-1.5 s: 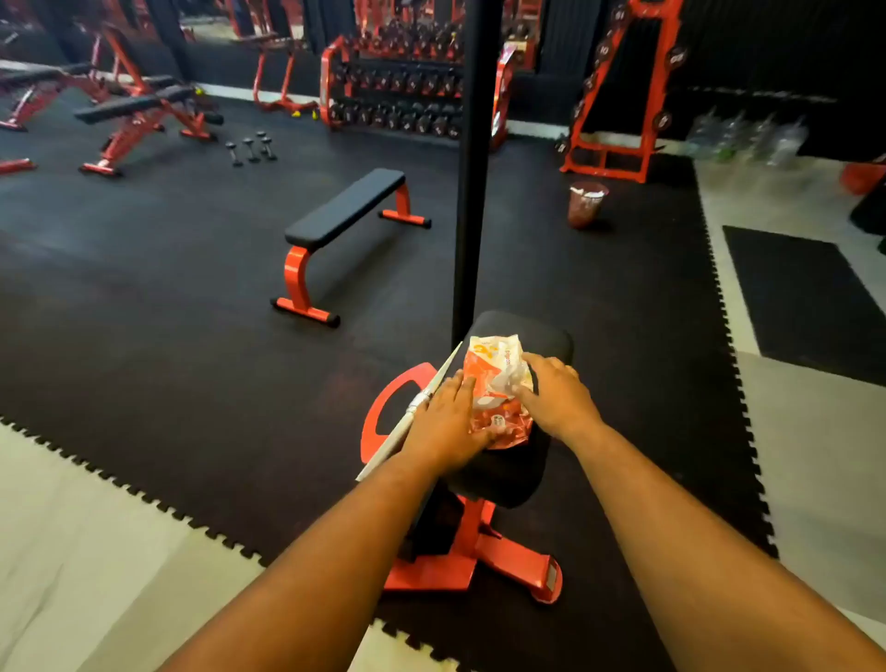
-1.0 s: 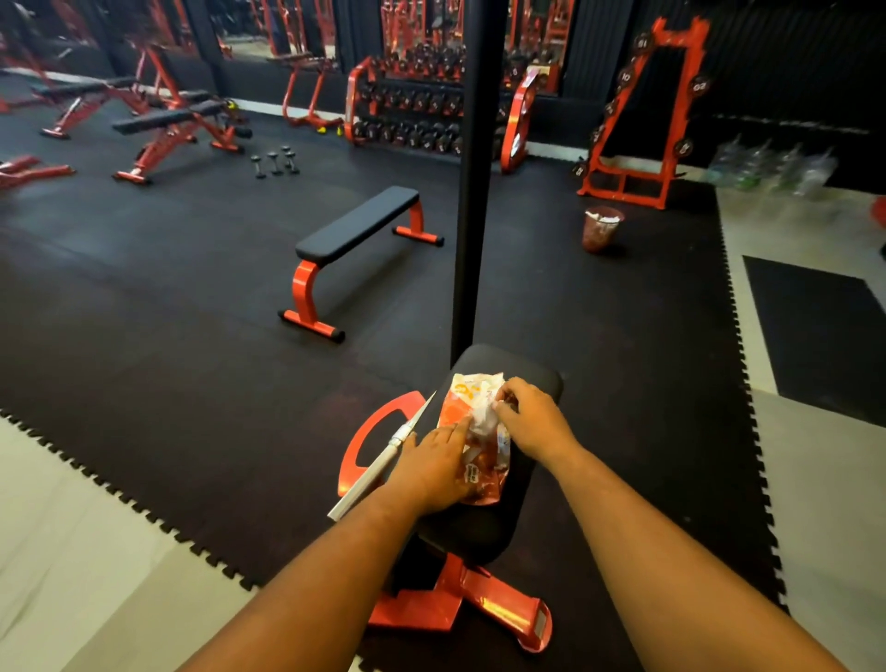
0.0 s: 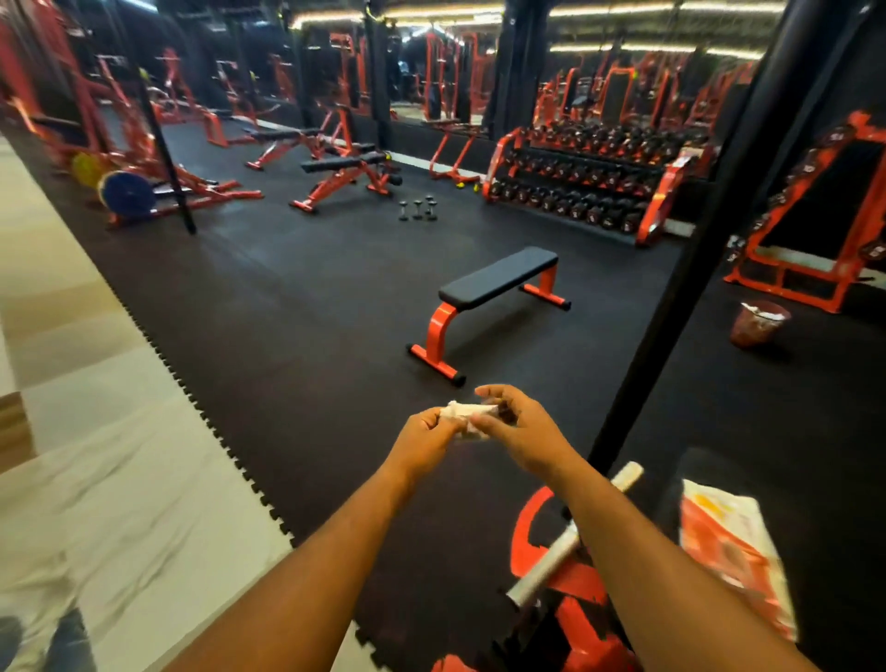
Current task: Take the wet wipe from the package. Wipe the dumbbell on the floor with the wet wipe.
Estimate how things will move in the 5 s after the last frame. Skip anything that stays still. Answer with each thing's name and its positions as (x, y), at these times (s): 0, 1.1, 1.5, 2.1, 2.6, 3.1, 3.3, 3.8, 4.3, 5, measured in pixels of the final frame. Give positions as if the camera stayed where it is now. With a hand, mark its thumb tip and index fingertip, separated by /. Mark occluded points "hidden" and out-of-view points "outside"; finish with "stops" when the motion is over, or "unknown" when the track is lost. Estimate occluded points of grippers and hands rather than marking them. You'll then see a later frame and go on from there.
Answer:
white wet wipe: (468, 417) (348, 248) (343, 209) (380, 175) (389, 161) (407, 151) (416, 149) (431, 139) (442, 133) (434, 136)
left hand: (463, 422)/(473, 423) (341, 247)/(343, 249) (337, 206)/(337, 202) (370, 176)/(375, 167) (386, 158)/(388, 161) (407, 146)/(408, 150) (413, 145)/(413, 149) (431, 135)/(431, 136) (439, 132)/(442, 131) (434, 137)/(433, 137)
right hand: (473, 416)/(475, 397) (353, 241)/(353, 244) (351, 210)/(345, 204) (389, 178)/(385, 173) (400, 164)/(392, 158) (406, 149)/(407, 151) (416, 148)/(417, 150) (432, 138)/(432, 139) (446, 133)/(443, 132) (436, 135)/(434, 134)

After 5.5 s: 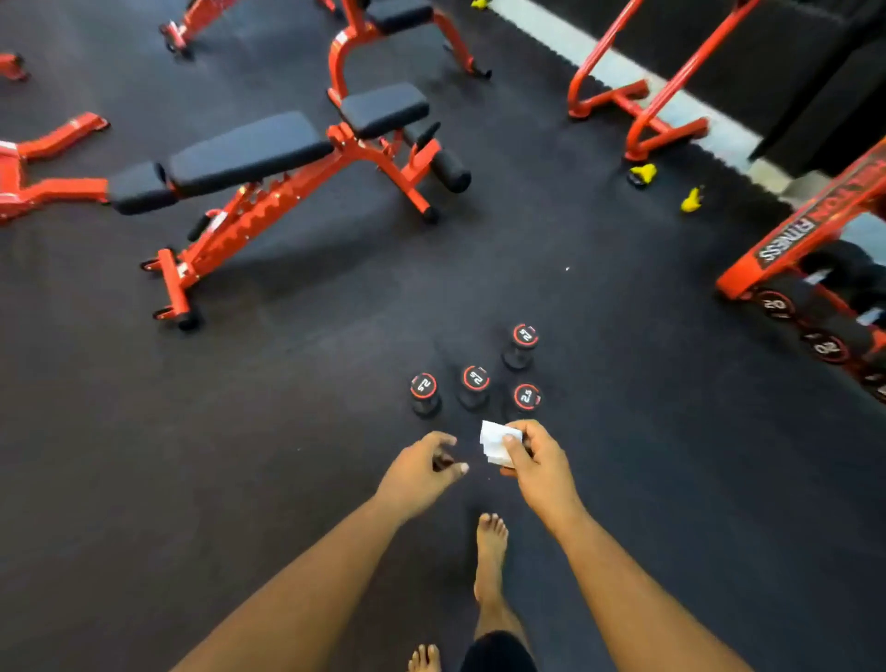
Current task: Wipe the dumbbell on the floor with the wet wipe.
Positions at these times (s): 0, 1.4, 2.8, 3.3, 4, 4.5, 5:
white wet wipe: (500, 442) (383, 407) (398, 402) (397, 403) (397, 412) stops
small black 2.5 dumbbell: (425, 394) (391, 419) stops
left hand: (466, 467)/(456, 446) (388, 441)/(369, 413) stops
right hand: (509, 441)/(500, 436) (395, 415)/(383, 406) (398, 420)/(389, 406) (398, 420)/(388, 406) (392, 429)/(400, 409) (398, 413)/(396, 411) (392, 403)/(392, 405)

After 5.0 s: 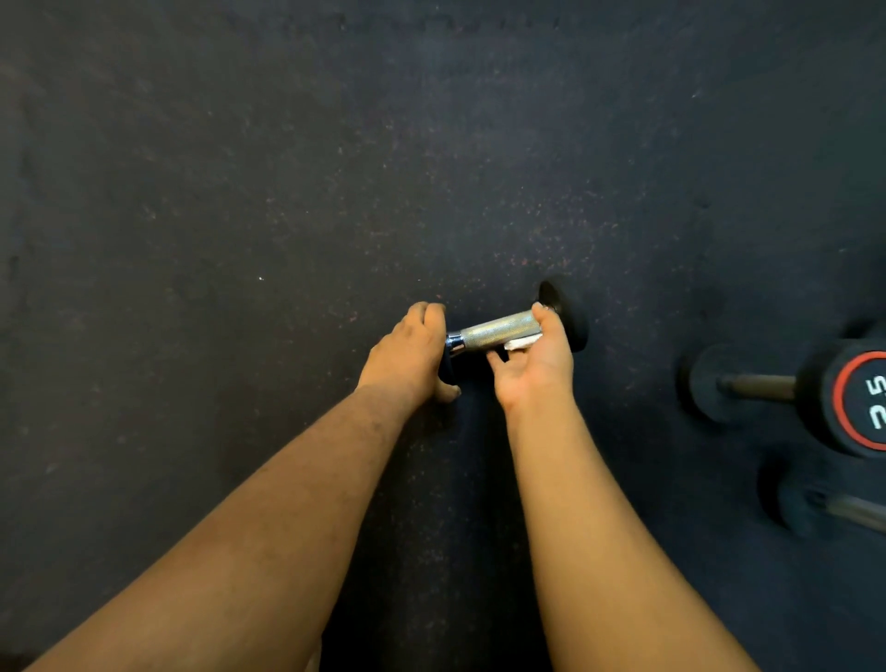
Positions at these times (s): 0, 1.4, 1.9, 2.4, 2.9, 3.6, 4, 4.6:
white wet wipe: (522, 341) (473, 351) (512, 349) (515, 310) (473, 324) hidden hidden (485, 333)
left hand: (457, 393)/(437, 307) (455, 389)/(435, 280) (453, 388)/(436, 278) (455, 390)/(440, 278) (452, 387)/(440, 277) (450, 385)/(441, 275) (453, 386)/(441, 275) (457, 389)/(447, 283)
right hand: (526, 306)/(519, 309) (487, 327)/(468, 325) (518, 345)/(511, 328) (519, 356)/(513, 303) (476, 386)/(464, 327) (457, 373)/(453, 316) (468, 364)/(457, 311) (489, 363)/(484, 326)

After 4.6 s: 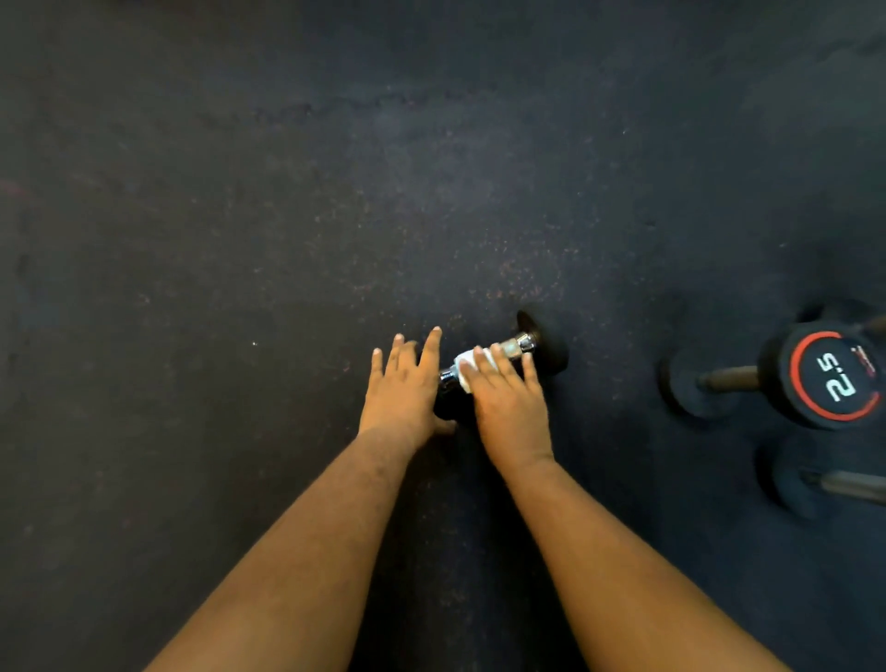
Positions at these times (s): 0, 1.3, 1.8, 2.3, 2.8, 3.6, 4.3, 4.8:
white wet wipe: (472, 364) (622, 277) (721, 268) outside (643, 354) (566, 343) (609, 342) (596, 343)
small black 2.5 dumbbell: (487, 359) (488, 218) (487, 227) stops
small black 2.5 dumbbell: (756, 378) (756, 378) (756, 378) (778, 386) (610, 354) (596, 357) stops
left hand: (454, 422)/(431, 323) (507, 247)/(524, 156) (581, 259)/(581, 146) (804, 434)/outside (598, 403)/(583, 306) (556, 400)/(546, 310) (555, 405)/(560, 315) (553, 400)/(552, 308)
right hand: (480, 392)/(470, 358) (625, 291)/(628, 261) (715, 270)/(720, 249) outside (671, 372)/(663, 345) (571, 389)/(570, 336) (604, 374)/(608, 339) (582, 385)/(594, 339)

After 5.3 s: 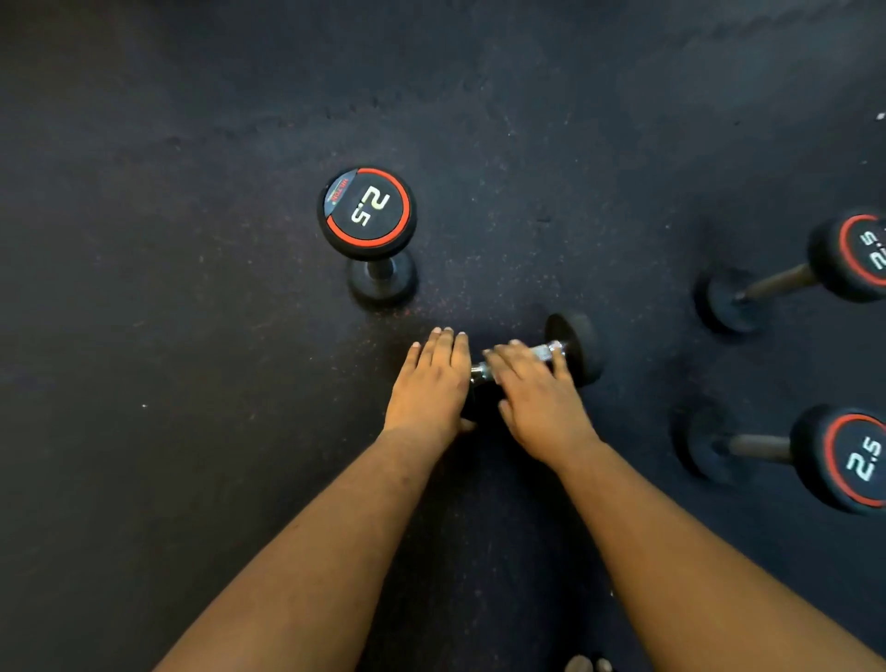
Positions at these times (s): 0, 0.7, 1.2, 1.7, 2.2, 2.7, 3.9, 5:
white wet wipe: (507, 359) (514, 373) (481, 385) (532, 347) (525, 375) (523, 376) (544, 356) hidden
left hand: (471, 418)/(456, 326) (461, 399)/(455, 320) (467, 410)/(454, 321) (472, 427)/(457, 333) (470, 423)/(455, 330) (468, 422)/(456, 329) stops
right hand: (510, 400)/(498, 348) (490, 384)/(526, 361) (475, 369)/(471, 366) (545, 342)/(541, 336) (527, 358)/(519, 348) (533, 358)/(526, 348) (547, 367)/(557, 343) (485, 393)/(469, 353)

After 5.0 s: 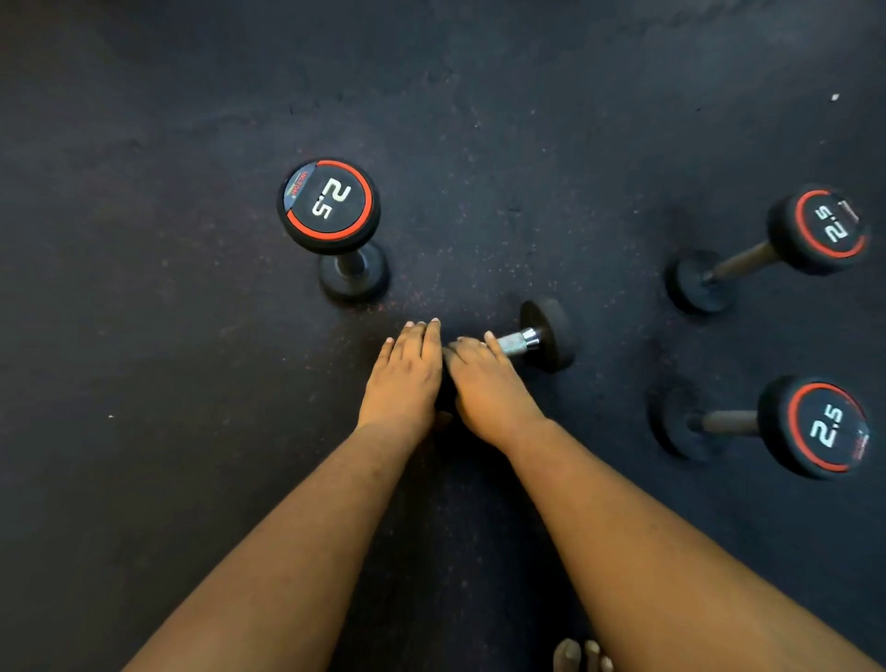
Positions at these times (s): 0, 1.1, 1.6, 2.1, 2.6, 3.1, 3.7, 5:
white wet wipe: hidden (495, 346) (557, 282) (601, 233) outside (809, 365) (505, 322) (450, 369)
small black 2.5 dumbbell: (489, 351) (482, 344) (492, 299) (469, 236) (452, 243) stops
small black 2.5 dumbbell: (749, 424) (749, 424) (749, 424) (749, 424) (749, 424) (651, 389) (498, 381) (487, 369)
left hand: (444, 407)/(428, 316) (461, 414)/(408, 315) (499, 339)/(481, 236) (499, 257)/(484, 145) (864, 527)/(863, 391) (695, 437)/(710, 329) (496, 433)/(458, 350) (428, 422)/(425, 330)
right hand: (461, 384)/(444, 345) (502, 355)/(497, 336) (566, 282)/(565, 271) (613, 230)/(596, 221) outside (821, 375)/(814, 346) (533, 322)/(500, 303) (449, 411)/(442, 365)

